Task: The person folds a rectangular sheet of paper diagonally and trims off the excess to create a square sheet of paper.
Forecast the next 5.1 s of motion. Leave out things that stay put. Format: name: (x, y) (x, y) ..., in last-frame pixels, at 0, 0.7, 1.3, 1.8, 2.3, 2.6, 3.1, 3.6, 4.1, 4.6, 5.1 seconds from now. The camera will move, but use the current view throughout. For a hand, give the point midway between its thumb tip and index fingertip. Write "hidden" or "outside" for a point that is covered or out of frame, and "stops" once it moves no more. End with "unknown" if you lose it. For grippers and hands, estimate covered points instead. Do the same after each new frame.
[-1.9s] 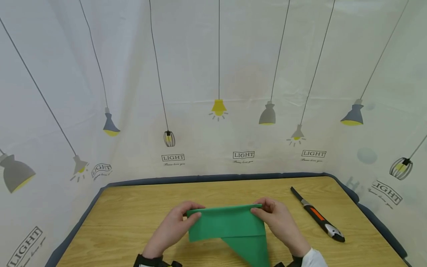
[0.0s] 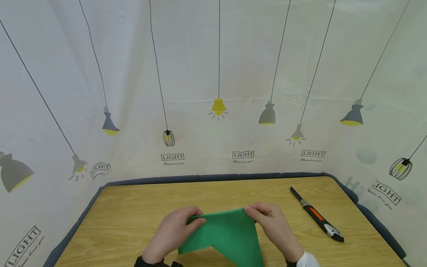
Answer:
left hand: (206, 216) (209, 214) (229, 207) (244, 207) (239, 205) (238, 207) (237, 207) (238, 207) (238, 207) (235, 207) (232, 206)
right hand: (243, 205) (238, 213) (235, 211) (237, 217) (234, 213) (236, 211) (240, 207) (241, 202) (243, 202) (242, 210) (241, 209)

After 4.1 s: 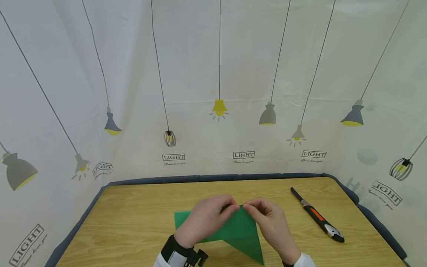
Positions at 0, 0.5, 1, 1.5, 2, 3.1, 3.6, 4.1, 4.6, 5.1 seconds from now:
green folded paper: (223, 229) (223, 228) (223, 225) (223, 226) (225, 222) (228, 217) (230, 216) (230, 214) stops
left hand: (238, 206) (235, 206) (232, 205) (233, 205) (229, 205) (226, 205) (224, 203) (222, 203) (219, 203) (216, 202)
right hand: (243, 201) (242, 210) (242, 208) (248, 212) (242, 209) (243, 204) (245, 202) (245, 202) (249, 205) (253, 206)

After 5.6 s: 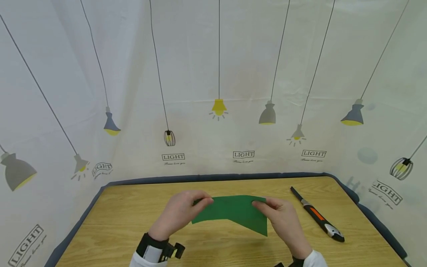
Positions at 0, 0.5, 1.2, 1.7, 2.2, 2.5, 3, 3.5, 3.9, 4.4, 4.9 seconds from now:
green folded paper: (234, 209) (238, 208) (239, 207) (241, 207) (238, 209) (229, 214) (225, 222) (227, 225) (226, 223) (230, 215) (238, 211)
left hand: (214, 199) (210, 197) (205, 196) (202, 194) (203, 197) (219, 200) (235, 203) (240, 204) (237, 205) (227, 202) (215, 197)
right hand: (255, 204) (261, 203) (261, 201) (264, 201) (263, 203) (252, 208) (242, 200) (243, 202) (244, 202) (251, 196) (264, 190)

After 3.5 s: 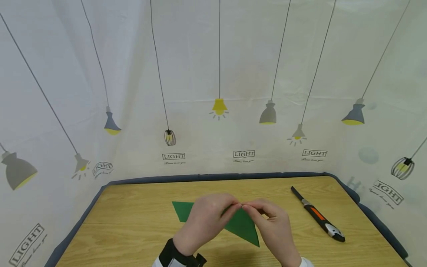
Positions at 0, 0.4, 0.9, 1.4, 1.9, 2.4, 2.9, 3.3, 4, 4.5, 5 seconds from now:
green folded paper: (227, 225) (227, 222) (230, 214) (239, 211) (243, 214) (243, 215) (237, 218) (231, 228) (229, 238) stops
left hand: (240, 204) (238, 205) (228, 201) (215, 197) (205, 198) (202, 198) (197, 197) (196, 205) (199, 214) (228, 239) (229, 242)
right hand: (243, 202) (244, 201) (251, 196) (264, 190) (268, 187) (267, 188) (261, 194) (254, 205) (252, 217) (251, 212) (243, 229)

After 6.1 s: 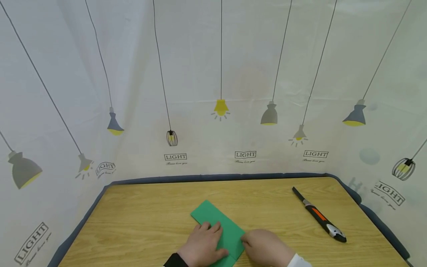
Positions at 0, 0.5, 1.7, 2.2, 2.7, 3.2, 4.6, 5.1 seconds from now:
black and orange utility knife: (319, 215) (319, 215) (319, 215) (319, 215) (316, 211) (310, 213) (267, 222) (267, 222)
right hand: (243, 241) (232, 231) (230, 242) (258, 211) (301, 211) (296, 212) (262, 225) (263, 222)

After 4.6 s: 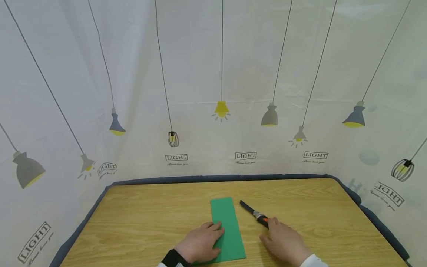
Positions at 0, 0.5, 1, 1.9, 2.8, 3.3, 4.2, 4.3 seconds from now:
green folded paper: (225, 232) (225, 233) (224, 231) (218, 229) stops
black and orange utility knife: (268, 222) (268, 222) (268, 221) (265, 220) (263, 225) (263, 229) stops

